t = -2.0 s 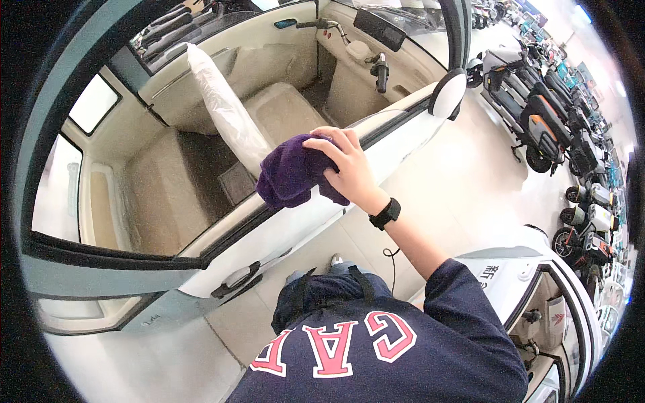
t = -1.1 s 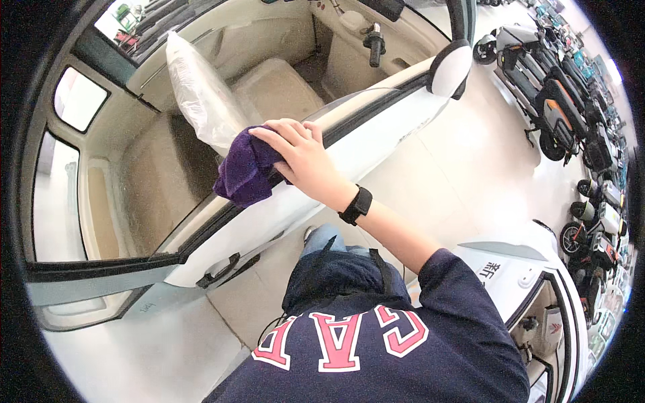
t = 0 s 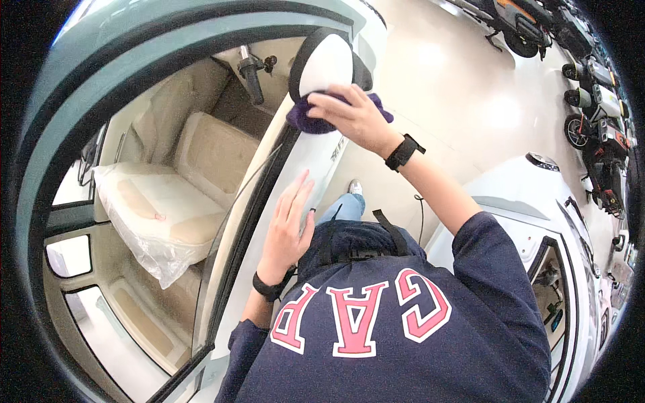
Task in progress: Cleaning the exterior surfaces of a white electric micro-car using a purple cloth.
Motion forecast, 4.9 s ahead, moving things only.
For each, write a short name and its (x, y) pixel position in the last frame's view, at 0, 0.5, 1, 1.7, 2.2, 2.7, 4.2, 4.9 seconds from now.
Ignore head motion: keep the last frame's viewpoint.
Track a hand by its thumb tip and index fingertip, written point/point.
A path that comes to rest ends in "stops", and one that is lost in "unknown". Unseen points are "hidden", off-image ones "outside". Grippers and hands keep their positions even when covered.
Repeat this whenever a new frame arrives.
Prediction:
purple cloth: (328, 113) (337, 104) (331, 15) (347, 27) (339, 24) (358, 22) (340, 17) (327, 14)
left hand: (310, 212)/(315, 182) (342, 151)/(329, 118) (340, 38)/(321, 12) (368, 28)/(349, 9) (354, 25)/(332, 10) (372, 29)/(351, 16) (360, 24)/(340, 17) (336, 12)/(320, 11)
right hand: (329, 118)/(310, 109) (352, 98)/(333, 88) (343, 8)/outside (362, 24)/(342, 18) (340, 11)/(324, 14) (360, 21)/(340, 19) (346, 17)/(328, 18) (321, 11)/(313, 12)

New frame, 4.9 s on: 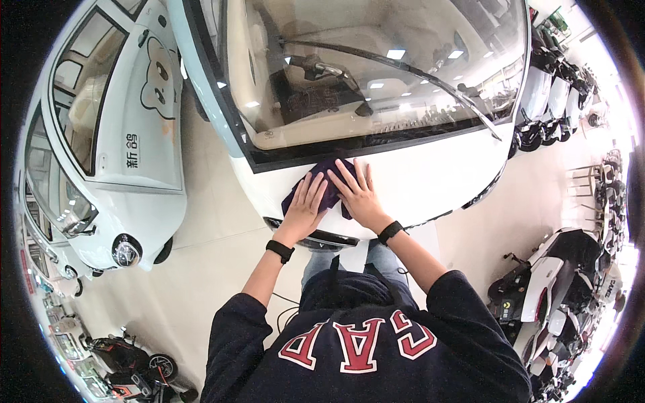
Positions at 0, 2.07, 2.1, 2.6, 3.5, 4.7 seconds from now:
purple cloth: (322, 187) (448, 180) (452, 179) (481, 171) (494, 142) (498, 122)
left hand: (326, 207)/(326, 179) (438, 200)/(441, 178) (442, 199)/(446, 177) (466, 187)/(481, 166) (493, 157)/(498, 135) (495, 137)/(494, 117)
right hand: (340, 193)/(329, 169) (452, 186)/(447, 171) (457, 185)/(453, 170) (488, 177)/(486, 162) (502, 142)/(499, 129) (509, 125)/(506, 119)

